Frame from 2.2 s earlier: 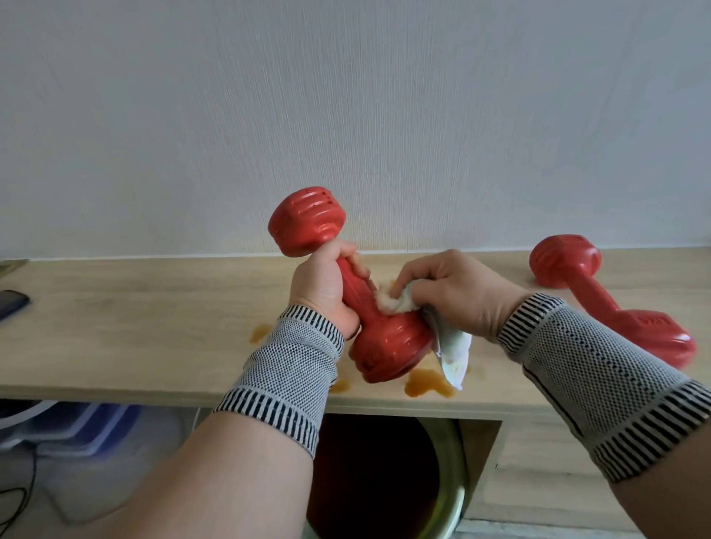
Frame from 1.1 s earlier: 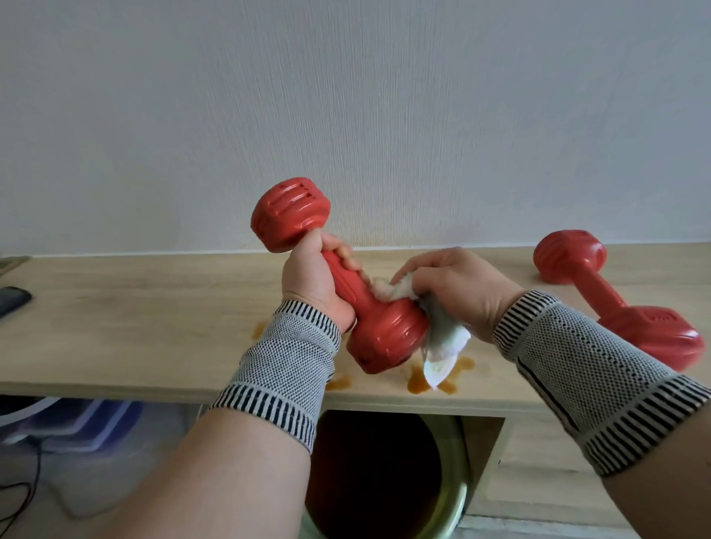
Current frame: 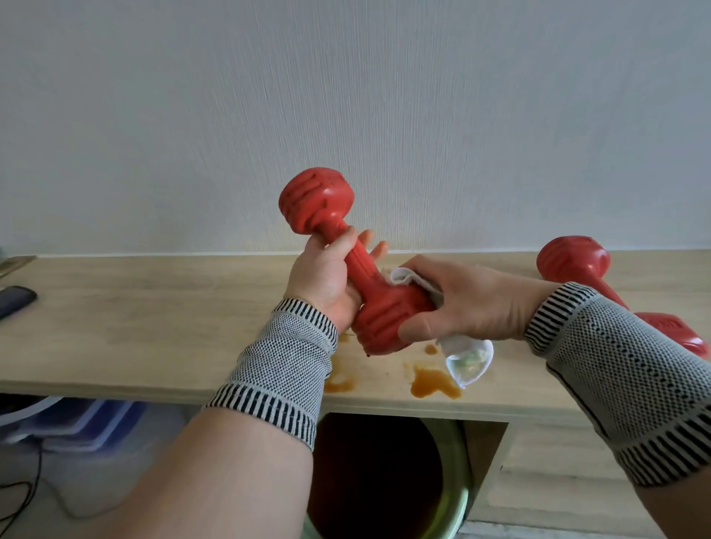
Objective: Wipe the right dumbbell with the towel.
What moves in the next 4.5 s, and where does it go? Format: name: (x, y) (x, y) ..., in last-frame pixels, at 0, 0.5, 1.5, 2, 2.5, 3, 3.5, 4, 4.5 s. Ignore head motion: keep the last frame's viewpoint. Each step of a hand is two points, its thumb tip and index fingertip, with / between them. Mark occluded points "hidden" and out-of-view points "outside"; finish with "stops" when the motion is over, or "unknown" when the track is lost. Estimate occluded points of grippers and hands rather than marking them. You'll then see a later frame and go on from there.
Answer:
red dumbbell: (357, 262) (358, 263) (354, 259) (350, 259) (336, 260) (317, 263) (313, 268) stops
white and pale green towel: (455, 339) (420, 304) (395, 314) (446, 316) (437, 306) (394, 296) (385, 296) (412, 292) (411, 293)
left hand: (361, 230)/(357, 223) (360, 242)/(360, 231) (364, 238)/(359, 232) (349, 226)/(348, 224) (319, 220)/(328, 226) (300, 230)/(312, 243) (293, 234)/(306, 244) stops
right hand: (392, 339)/(390, 293) (419, 290)/(380, 290) (389, 304)/(362, 313) (396, 268)/(402, 285) (394, 274)/(396, 240) (373, 296)/(355, 294) (393, 290)/(363, 289) (416, 265)/(383, 257) (414, 262)/(384, 254)

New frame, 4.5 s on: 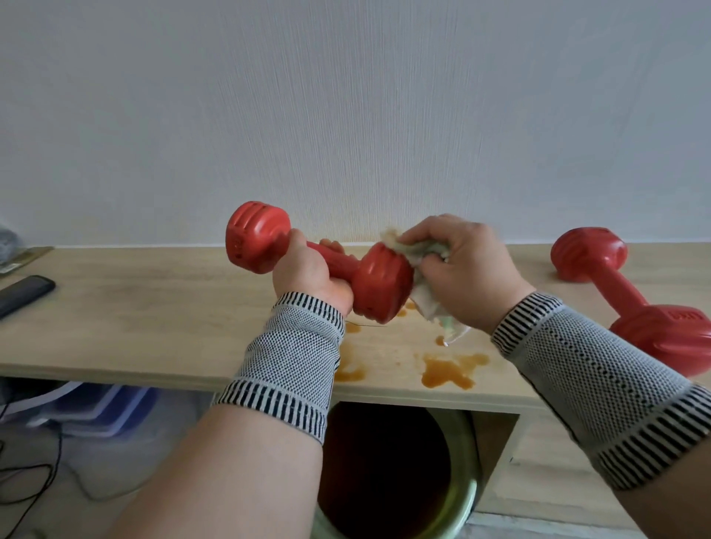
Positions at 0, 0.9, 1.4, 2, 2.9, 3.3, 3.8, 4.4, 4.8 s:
red dumbbell: (324, 259) (322, 251) (325, 245) (328, 259) (332, 258) (333, 264) (335, 256) (337, 251) (334, 257)
white and pale green towel: (423, 282) (432, 286) (429, 285) (406, 277) (416, 276) (415, 284) (433, 292) (414, 273) (393, 282)
left hand: (304, 225)/(317, 238) (303, 215)/(323, 229) (308, 211)/(322, 227) (304, 227)/(322, 239) (305, 230)/(325, 239) (308, 238)/(326, 245) (322, 226)/(338, 237) (322, 225)/(343, 236) (319, 233)/(334, 241)
right hand: (427, 251)/(397, 243) (423, 252)/(405, 238) (425, 252)/(398, 242) (416, 264)/(382, 268) (417, 264)/(391, 266) (417, 270)/(389, 275) (437, 258)/(409, 241) (422, 260)/(385, 260) (409, 278)/(377, 283)

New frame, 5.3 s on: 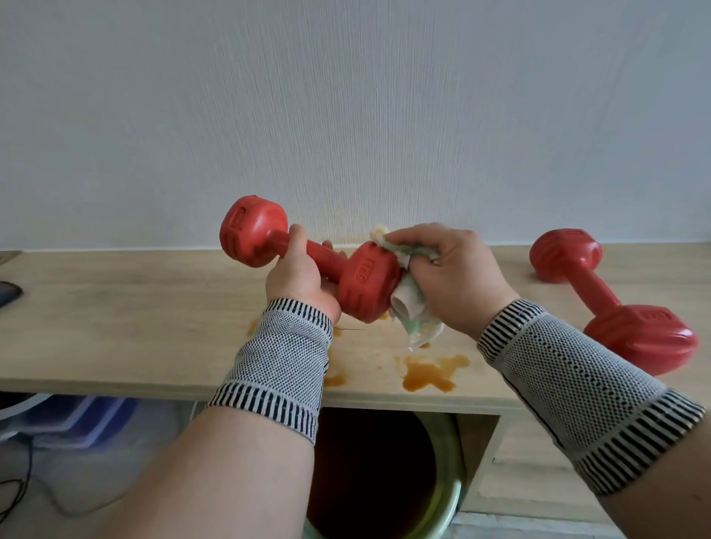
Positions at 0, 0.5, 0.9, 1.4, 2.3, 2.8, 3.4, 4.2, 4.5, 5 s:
red dumbbell: (315, 256) (318, 257) (316, 253) (301, 248) (310, 245) (324, 248) (314, 256) (322, 256) (315, 266) (314, 263)
white and pale green towel: (409, 289) (396, 277) (409, 290) (412, 288) (395, 278) (414, 295) (409, 294) (415, 302) (407, 301) (419, 301)
left hand: (307, 221)/(320, 239) (309, 224)/(323, 238) (303, 224)/(314, 237) (285, 219)/(296, 236) (295, 217)/(310, 224) (309, 220)/(324, 221) (304, 222)/(312, 235) (309, 225)/(323, 236) (306, 231)/(313, 244) (321, 235)/(327, 252)
right hand: (417, 253)/(383, 239) (402, 264)/(365, 263) (407, 254)/(381, 253) (429, 257)/(398, 239) (400, 262)/(369, 267) (412, 268)/(382, 270) (405, 260)/(376, 258) (413, 274)/(383, 271) (400, 269)/(370, 269) (417, 262)/(385, 256)

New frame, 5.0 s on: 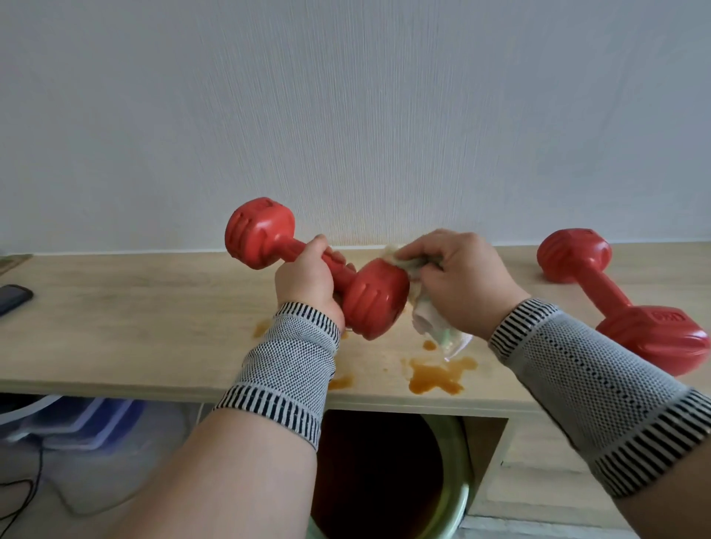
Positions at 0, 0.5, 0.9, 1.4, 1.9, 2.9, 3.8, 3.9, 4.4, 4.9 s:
red dumbbell: (319, 264) (330, 260) (322, 258) (319, 262) (322, 256) (311, 255) (307, 243) (313, 246) (323, 238) (296, 237)
white and pale green towel: (424, 302) (428, 299) (423, 299) (397, 280) (429, 298) (406, 265) (369, 258) (368, 260) (427, 246) (395, 229)
left hand: (326, 236)/(332, 254) (324, 222)/(335, 252) (312, 228)/(326, 244) (306, 233)/(321, 242) (332, 236)/(333, 241) (312, 223)/(344, 238) (333, 216)/(353, 210) (338, 221)/(358, 219) (331, 207)/(345, 198) (334, 215)/(335, 216)
right hand: (422, 263)/(390, 257) (423, 260)/(397, 251) (424, 263)/(390, 255) (403, 267)/(370, 271) (413, 258)/(389, 240) (399, 238)/(373, 221) (362, 249)/(344, 232) (363, 255)/(346, 239) (426, 205)/(434, 196) (417, 177)/(406, 202)

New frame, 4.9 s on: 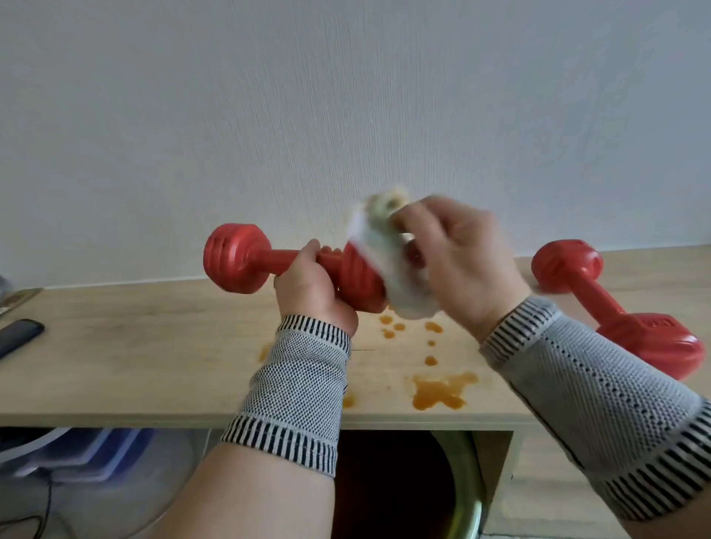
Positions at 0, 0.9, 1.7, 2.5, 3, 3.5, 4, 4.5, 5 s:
red dumbbell: (297, 263) (338, 249) (336, 239) (329, 259) (328, 248) (340, 250) (337, 237) (333, 249) (328, 250)
white and pale green towel: (389, 253) (391, 280) (421, 307) (431, 317) (406, 261) (434, 318) (413, 270) (426, 316) (429, 332)
left hand: (331, 240)/(333, 241) (364, 229)/(366, 245) (350, 203)/(356, 239) (361, 234)/(355, 255) (348, 228)/(365, 250) (377, 223)/(373, 250) (360, 209)/(373, 242) (369, 227)/(373, 255) (358, 239)/(371, 256)
right hand: (406, 205)/(398, 228) (376, 265)/(389, 273) (405, 218)/(383, 250) (394, 265)/(405, 296) (374, 271)/(403, 232) (399, 269)/(411, 291) (380, 274)/(396, 254) (384, 260)/(365, 282) (389, 262)/(383, 294)

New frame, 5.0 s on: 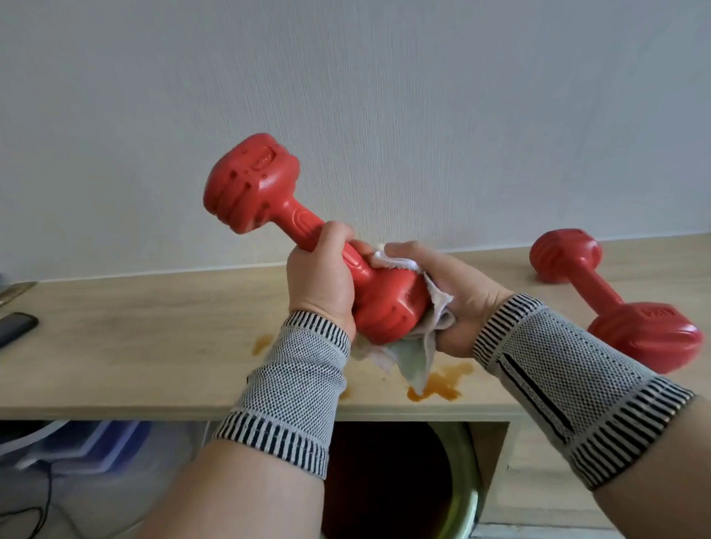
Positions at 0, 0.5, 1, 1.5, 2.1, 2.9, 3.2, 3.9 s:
red dumbbell: (320, 239) (330, 236) (317, 241) (334, 248) (340, 239) (399, 238) (435, 208) (474, 231)
white and pale green towel: (422, 322) (409, 278) (426, 321) (427, 265) (407, 235) (423, 310) (428, 261) (438, 262)
left hand: (351, 228)/(363, 245) (365, 220)/(374, 245) (352, 221)/(363, 244) (367, 230)/(377, 246) (384, 221)/(397, 236) (379, 224)/(407, 245) (348, 213)/(374, 257) (424, 254)/(409, 247)
right hand: (382, 251)/(375, 284) (390, 247)/(389, 264) (396, 235)/(385, 270) (402, 207)/(381, 223) (369, 241)/(393, 216) (364, 286)/(354, 282) (385, 230)/(384, 232) (413, 229)/(394, 259)

